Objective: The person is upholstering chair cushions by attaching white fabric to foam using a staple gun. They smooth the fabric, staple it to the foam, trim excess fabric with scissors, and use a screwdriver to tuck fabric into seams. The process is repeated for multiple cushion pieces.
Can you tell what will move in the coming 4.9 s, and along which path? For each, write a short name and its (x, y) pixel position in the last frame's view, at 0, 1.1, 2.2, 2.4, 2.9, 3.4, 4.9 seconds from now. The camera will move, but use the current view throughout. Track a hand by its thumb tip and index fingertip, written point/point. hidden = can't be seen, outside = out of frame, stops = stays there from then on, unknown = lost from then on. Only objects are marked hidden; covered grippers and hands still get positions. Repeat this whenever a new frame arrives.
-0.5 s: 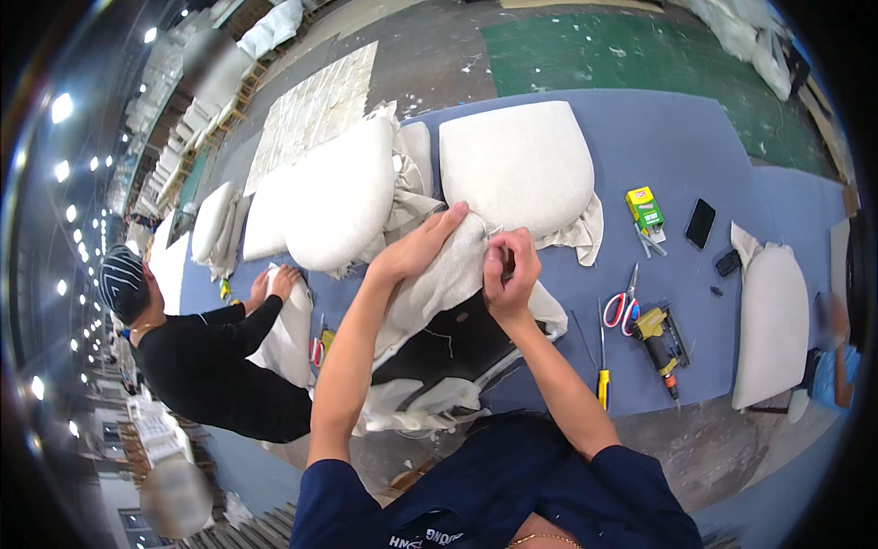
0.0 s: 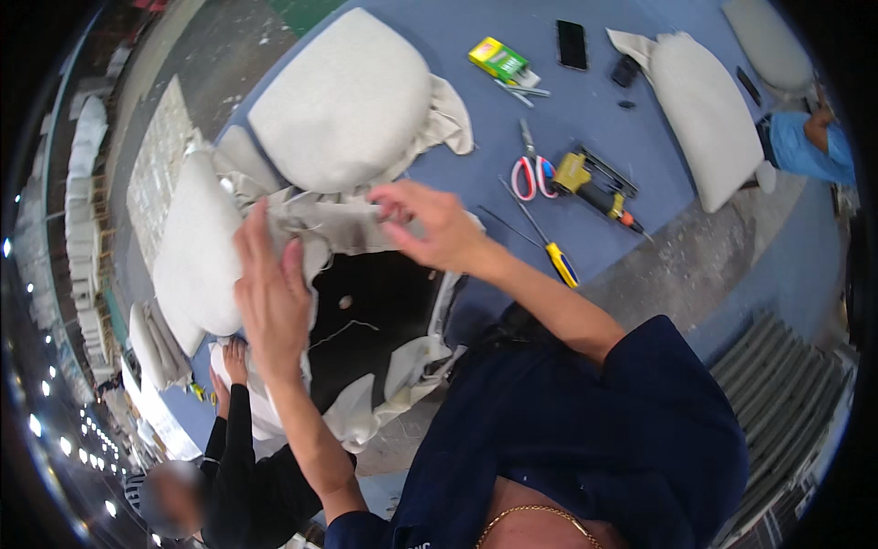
white fabric cushion with black base: (359, 313) (370, 362) (348, 358) (355, 373) (364, 375) (353, 359) (345, 375)
yellow pneumatic staple gun: (593, 184) (420, 241) (424, 258) (414, 277) (415, 323) (427, 338) (398, 370)
left hand: (288, 239)/(266, 200) (331, 237)/(292, 197) (290, 253)/(288, 220) (317, 270)/(270, 234) (329, 301)/(281, 238) (289, 280)/(304, 240) (284, 328)/(286, 286)
right hand: (391, 225)/(379, 200) (401, 263)/(400, 232) (404, 277)/(405, 248) (390, 291)/(388, 258) (398, 330)/(395, 306) (406, 342)/(409, 322) (383, 370)/(383, 353)

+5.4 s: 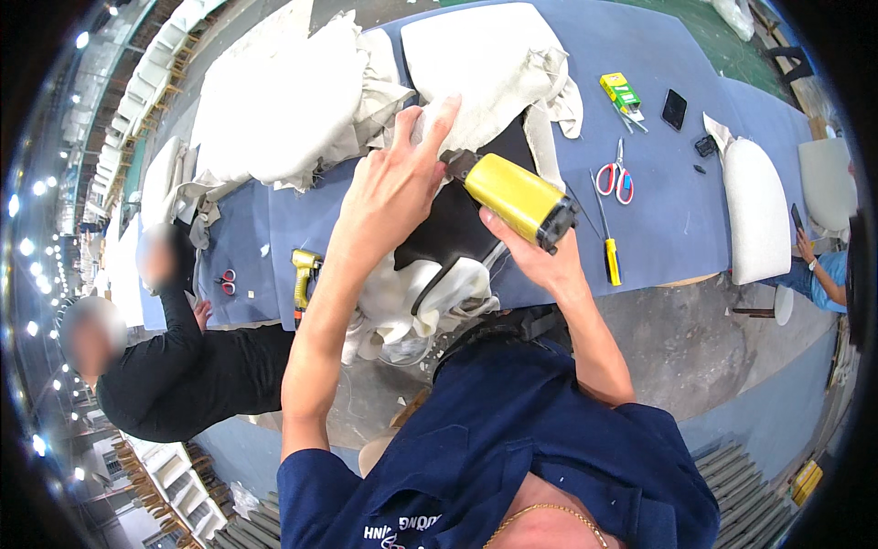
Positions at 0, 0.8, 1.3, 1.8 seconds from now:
white fabric cushion with black base: (456, 213) (428, 214) (524, 246) (544, 279)
yellow pneumatic staple gun: (516, 198) (512, 246) (654, 227) hidden
left hand: (427, 168)/(451, 100) (375, 163)/(405, 143) (420, 314)/(424, 296) (437, 309)/(459, 310)
right hand: (480, 220)/(484, 197) (484, 265)/(492, 244) (654, 237)/(660, 216) (668, 158)/(621, 146)

